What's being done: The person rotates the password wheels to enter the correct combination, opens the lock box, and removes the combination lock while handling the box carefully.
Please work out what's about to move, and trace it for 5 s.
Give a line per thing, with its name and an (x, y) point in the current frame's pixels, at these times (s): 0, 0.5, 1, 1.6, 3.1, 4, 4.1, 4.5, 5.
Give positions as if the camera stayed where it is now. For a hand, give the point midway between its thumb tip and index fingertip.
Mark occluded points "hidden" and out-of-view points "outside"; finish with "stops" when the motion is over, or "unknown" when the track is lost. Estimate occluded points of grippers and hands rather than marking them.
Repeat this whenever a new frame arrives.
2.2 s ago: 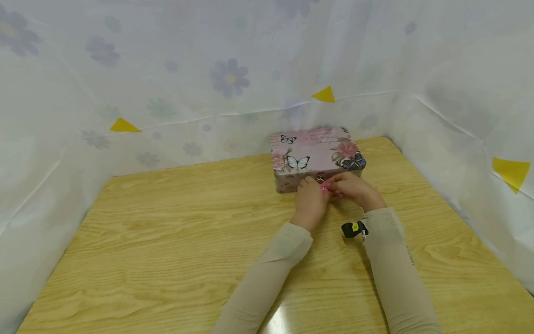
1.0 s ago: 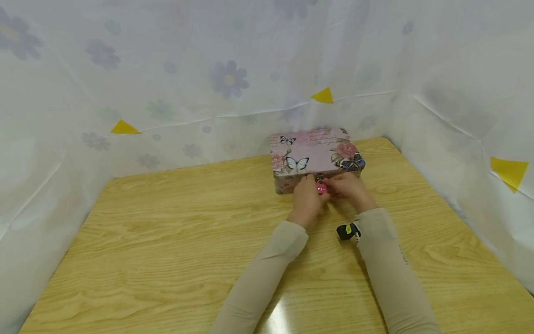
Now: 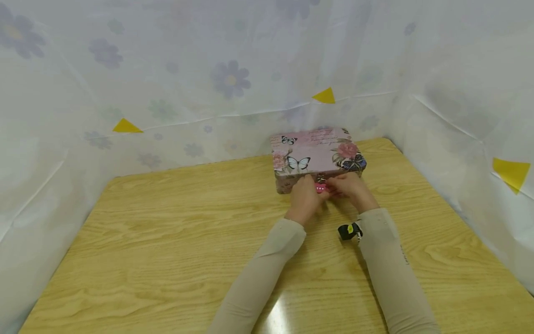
pink combination padlock: (320, 187) (320, 187) (321, 188) (321, 189) (320, 189) (307, 183) (306, 183) (300, 184) (293, 182)
left hand: (323, 188) (322, 189) (324, 190) (325, 193) (323, 197) (310, 188) (309, 188) (304, 186) (295, 183)
right hand: (328, 185) (328, 186) (330, 187) (331, 182) (326, 181) (314, 181) (312, 180) (308, 179) (301, 176)

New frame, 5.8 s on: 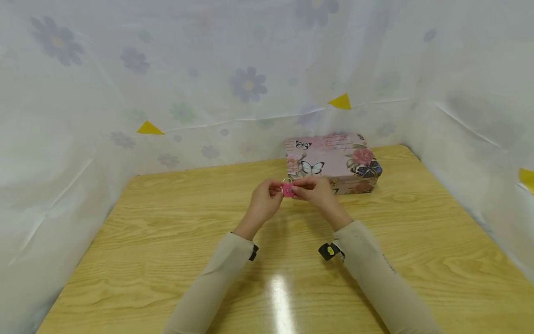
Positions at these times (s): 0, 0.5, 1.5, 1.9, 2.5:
pink combination padlock: (288, 189) (278, 197) (278, 203) (278, 204) hidden
left hand: (285, 189) (276, 197) (276, 209) (276, 207) unknown
right hand: (295, 185) (286, 194) (288, 204) (287, 205) unknown

